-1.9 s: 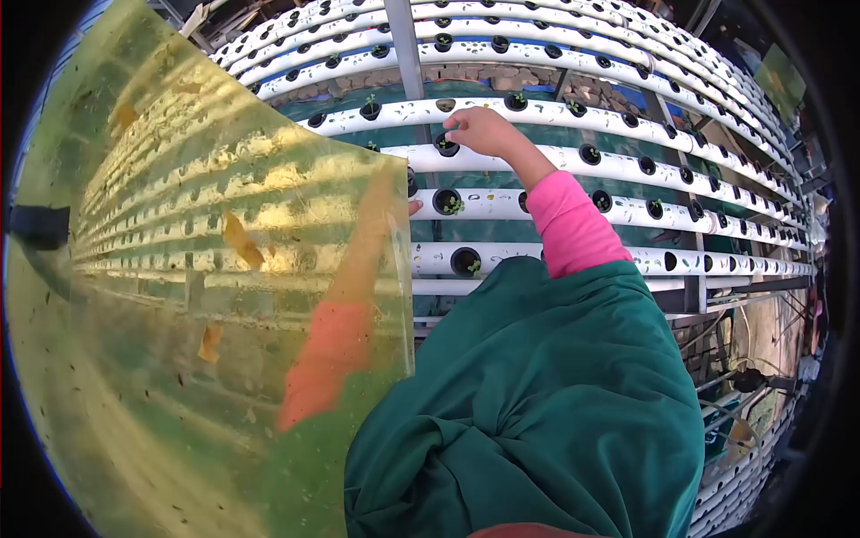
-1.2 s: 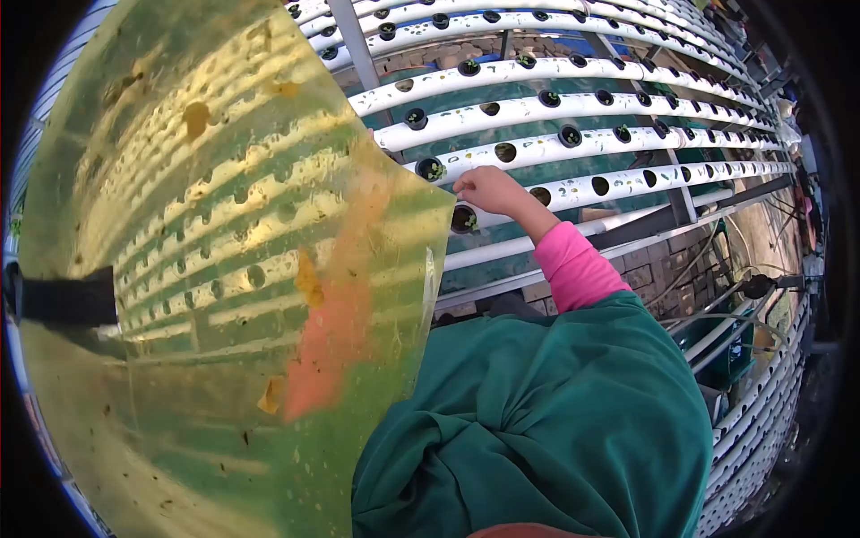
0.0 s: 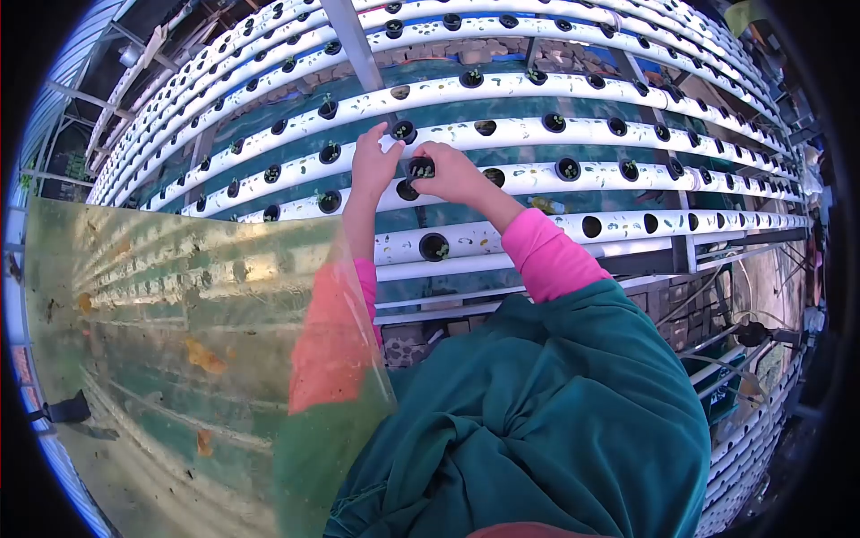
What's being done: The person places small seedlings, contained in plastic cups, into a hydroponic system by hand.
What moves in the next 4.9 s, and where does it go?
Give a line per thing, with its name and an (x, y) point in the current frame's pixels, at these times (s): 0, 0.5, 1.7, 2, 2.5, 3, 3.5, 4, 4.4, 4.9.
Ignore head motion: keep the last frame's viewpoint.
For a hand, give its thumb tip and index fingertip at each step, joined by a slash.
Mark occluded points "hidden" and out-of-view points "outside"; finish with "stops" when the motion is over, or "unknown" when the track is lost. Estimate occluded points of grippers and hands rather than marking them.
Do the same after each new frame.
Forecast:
black seedling cup: (422, 168) (486, 113) (486, 126) stops
black seedling cup: (403, 132) (405, 132) (476, 144) (482, 134) (477, 144) (492, 167) stops
black seedling cup: (434, 246) (434, 246) (434, 246) (434, 246) (434, 246) (434, 246) (434, 246) (433, 246) (445, 231) (527, 199)
left hand: (403, 145)/(383, 124) (421, 146)/(392, 114) (479, 152)/(471, 125) (490, 156)/(476, 108) (486, 167)/(482, 118) (495, 190)/(495, 145) (442, 189)/(451, 149) (427, 214)/(438, 178) (428, 201)/(433, 183) (447, 217)/(452, 205)
right hand: (418, 186)/(416, 159) (476, 123)/(487, 101) (511, 156)/(503, 147) (499, 161)/(494, 152) (489, 163)/(488, 144) (504, 180)/(497, 159) (452, 239)/(447, 199) (442, 266)/(434, 226) (442, 251)/(448, 219) (526, 218)/(534, 188)

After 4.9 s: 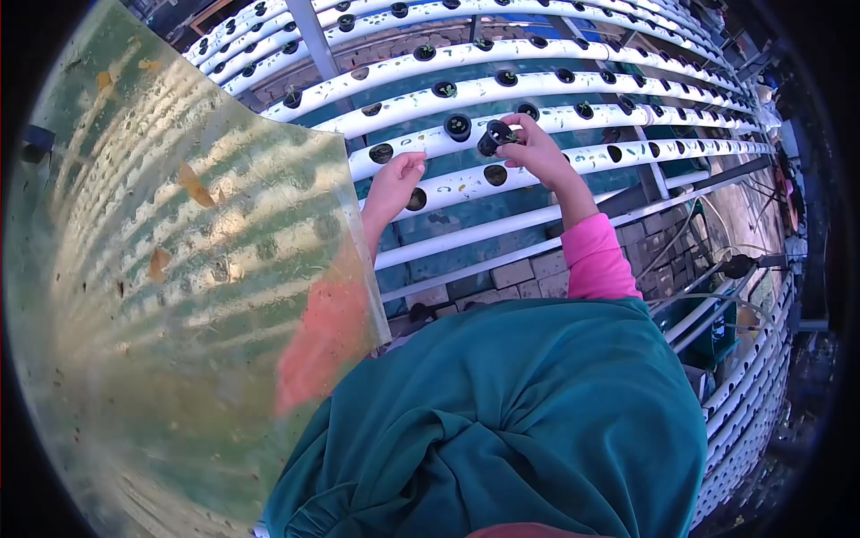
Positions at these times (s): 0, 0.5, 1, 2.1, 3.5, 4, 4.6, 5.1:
black seedling cup: (496, 136) (589, 144) (574, 150) hidden (358, 71) stops
left hand: (423, 166)/(425, 157) (495, 155)/(494, 146) (495, 160)/(493, 150) (388, 150)/(385, 139) (289, 163)/(289, 152) (277, 195)/(275, 183) (258, 201)/(260, 190) (215, 205)/(218, 193)
right hand: (499, 150)/(500, 126) (591, 153)/(593, 136) (572, 161)/(574, 141) (382, 77)/(391, 56) (354, 97)/(367, 68) (375, 153)/(383, 129) (329, 189)/(337, 170) (292, 181)/(301, 167)

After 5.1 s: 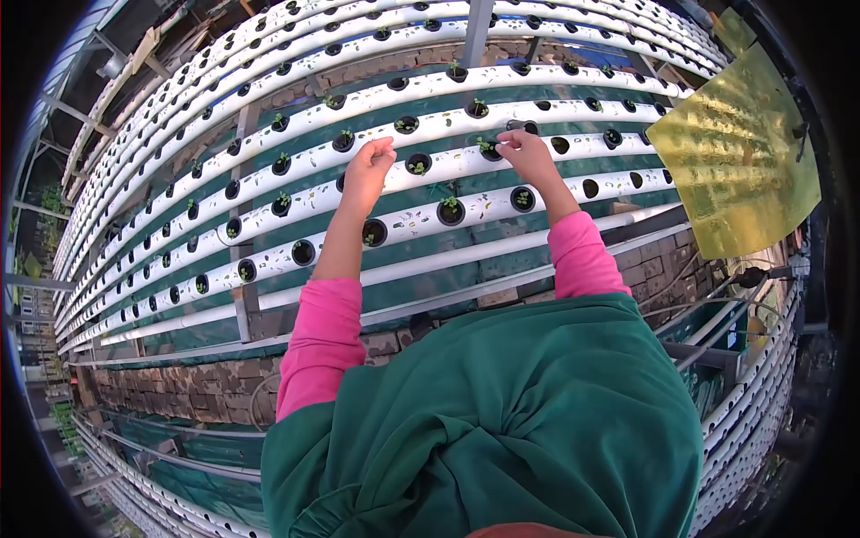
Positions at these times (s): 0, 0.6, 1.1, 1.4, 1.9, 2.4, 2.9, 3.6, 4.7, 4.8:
black seedling cup: (477, 109) (477, 109) (476, 107) (485, 94) (533, 78) (547, 98) (543, 103) stops
black seedling cup: (418, 164) (418, 164) (418, 164) (418, 164) (418, 164) (418, 164) (418, 164) (467, 124) (560, 143) (560, 143)
left hand: (393, 153)/(391, 142) (444, 158)/(432, 132) (444, 168)/(433, 135) (441, 163)/(426, 133) (440, 157)/(421, 133) (438, 155)/(418, 134) (419, 134)/(414, 136) (395, 117)/(410, 135) (406, 121)/(409, 136) (406, 121)/(409, 136)
right hand: (498, 148)/(500, 138) (473, 120)/(487, 93) (474, 124)/(482, 99) (476, 103)/(485, 87) (530, 92)/(533, 65) (539, 101)/(551, 87) (483, 122)/(486, 104) (463, 135)/(470, 119) (525, 195)/(525, 169) (523, 214)/(519, 185)

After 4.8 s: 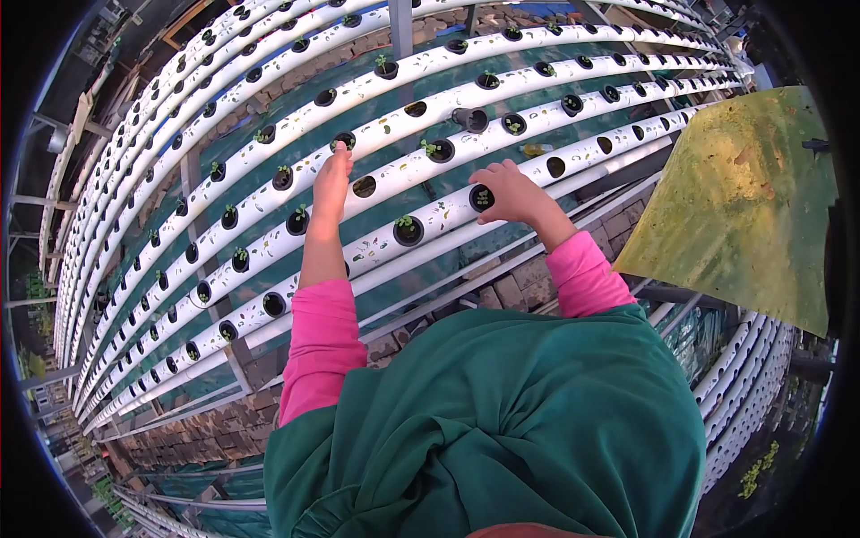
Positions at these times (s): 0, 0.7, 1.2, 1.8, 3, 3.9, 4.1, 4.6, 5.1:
black seedling cup: (481, 198) (567, 156) (560, 163) stops
black seedling cup: (407, 230) (407, 230) (407, 230) (407, 231) (483, 196) stops
left hand: (339, 144)/(349, 153) (397, 144)/(386, 139) (420, 158)/(412, 149) (343, 174)/(338, 163) (338, 206)/(331, 191) (242, 274)/(237, 262) (249, 272)/(244, 260) (291, 242)/(285, 230) (289, 228)/(287, 216)
right hand: (486, 215)/(476, 183) (561, 167)/(562, 141) (551, 176)/(559, 148) (413, 229)/(403, 198) (481, 212)/(477, 176) (301, 202)/(299, 195) (311, 198)/(312, 193) (347, 159)/(344, 146) (329, 139)/(334, 116)

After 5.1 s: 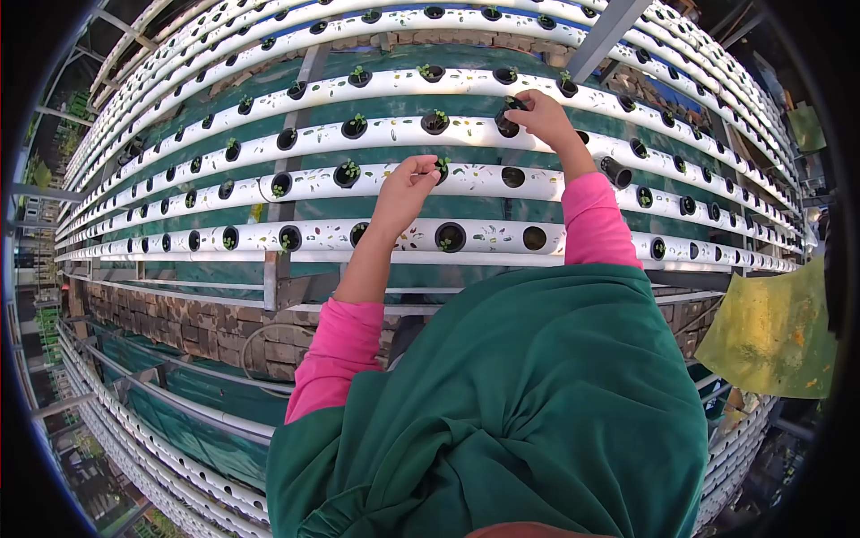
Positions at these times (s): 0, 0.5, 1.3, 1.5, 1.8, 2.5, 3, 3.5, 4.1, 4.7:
black seedling cup: (511, 113) (440, 97) (389, 95) (393, 97) (397, 99) (409, 109) (499, 127) (583, 133) stops
left hand: (437, 174)/(435, 161) (448, 109)/(450, 99) (382, 99)/(398, 100) (386, 99)/(403, 102) (389, 102)/(405, 105) (406, 113)/(411, 111) (498, 156)/(486, 114) (497, 155)/(490, 128) (454, 149)/(444, 129) (401, 166)/(395, 149)
right hand: (507, 117)/(516, 99) (430, 98)/(452, 81) (407, 120)/(410, 113) (414, 118)/(415, 115) (417, 125)/(422, 113) (430, 136)/(435, 119) (517, 145)/(516, 134) (588, 143)/(589, 138) (525, 103)/(524, 102) (512, 66)/(514, 62)

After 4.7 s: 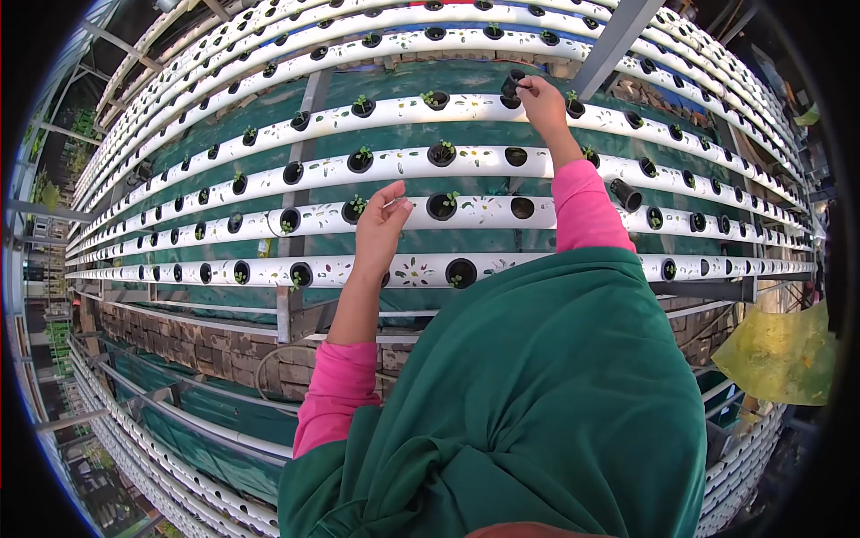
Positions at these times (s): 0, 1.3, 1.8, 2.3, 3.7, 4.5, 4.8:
black seedling cup: (513, 86) (448, 147) (455, 155) (467, 151) (506, 98) stops
black seedling cup: (435, 100) (435, 100) (435, 100) (435, 100) (435, 100) (434, 94) (475, 111)
left hand: (408, 204)/(402, 185) (440, 147)/(451, 150) (448, 155)/(461, 159) (478, 169)/(468, 146) (418, 180)/(411, 166) (443, 166)/(426, 132) (449, 172)/(434, 135)
right hand: (517, 90)/(519, 85) (471, 176)/(476, 162) (480, 177)/(485, 171) (486, 168)/(484, 157) (446, 147)/(447, 140) (446, 102)/(444, 95) (486, 127)/(487, 117)

